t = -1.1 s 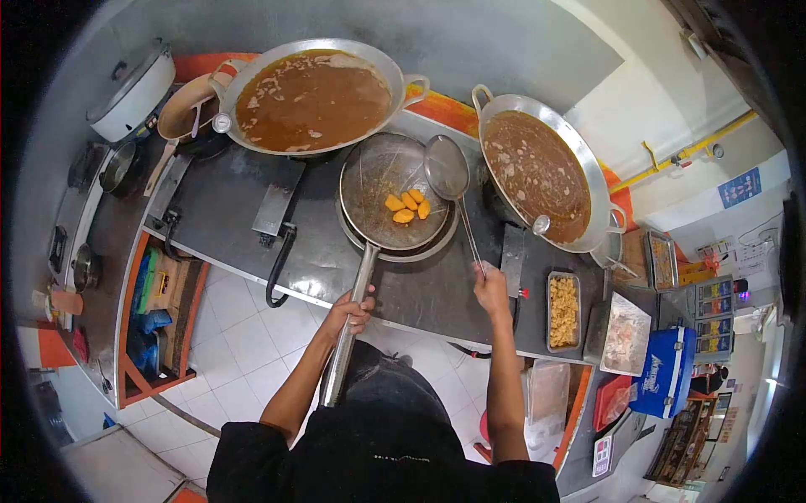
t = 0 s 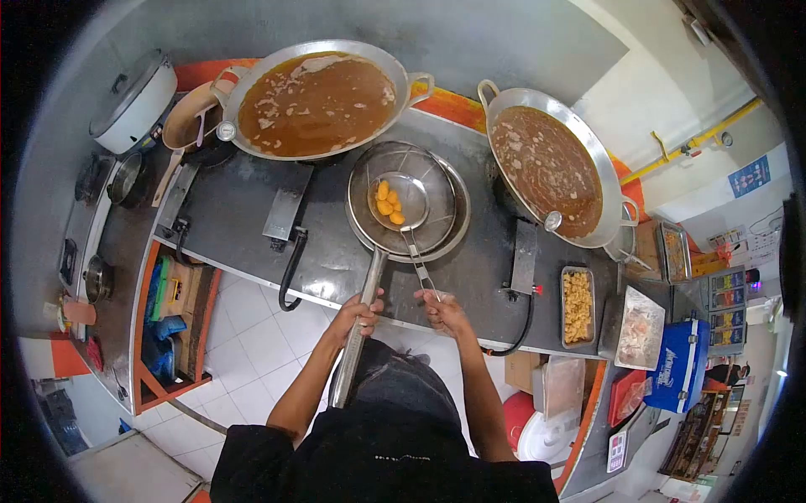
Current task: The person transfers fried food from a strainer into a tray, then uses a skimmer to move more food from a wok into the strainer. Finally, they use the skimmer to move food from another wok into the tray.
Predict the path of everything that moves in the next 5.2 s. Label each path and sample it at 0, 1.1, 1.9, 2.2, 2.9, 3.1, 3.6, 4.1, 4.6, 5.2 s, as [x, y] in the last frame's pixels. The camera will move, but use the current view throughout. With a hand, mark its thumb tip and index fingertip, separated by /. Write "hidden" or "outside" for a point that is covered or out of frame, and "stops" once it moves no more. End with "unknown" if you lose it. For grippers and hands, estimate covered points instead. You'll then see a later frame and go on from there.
small round metal skimmer: [402, 204] [438, 157] [423, 206] [465, 227] [609, 339] [611, 333] [605, 329] [615, 331] [441, 225] [432, 207]
bunch of orange fried nuggets: [389, 202] [422, 155] [405, 202] [450, 220] [598, 335] [597, 331] [591, 325] stops
left hand: [369, 315]/[380, 292] [339, 303]/[355, 309] [340, 319]/[347, 321] [342, 327]/[347, 329] [399, 348]/[395, 347] [410, 354]/[405, 353] [419, 355]/[415, 353] [385, 352]/[383, 350] [354, 360]/[356, 360] [451, 357]/[449, 357]
right hand: [426, 295]/[416, 297] [436, 293]/[424, 293] [421, 315]/[408, 314] [460, 344]/[444, 342] [568, 389]/[565, 387] [573, 388]/[574, 383] [565, 391]/[563, 392] [563, 387]/[562, 382] [466, 329]/[451, 333] [564, 349]/[568, 349]

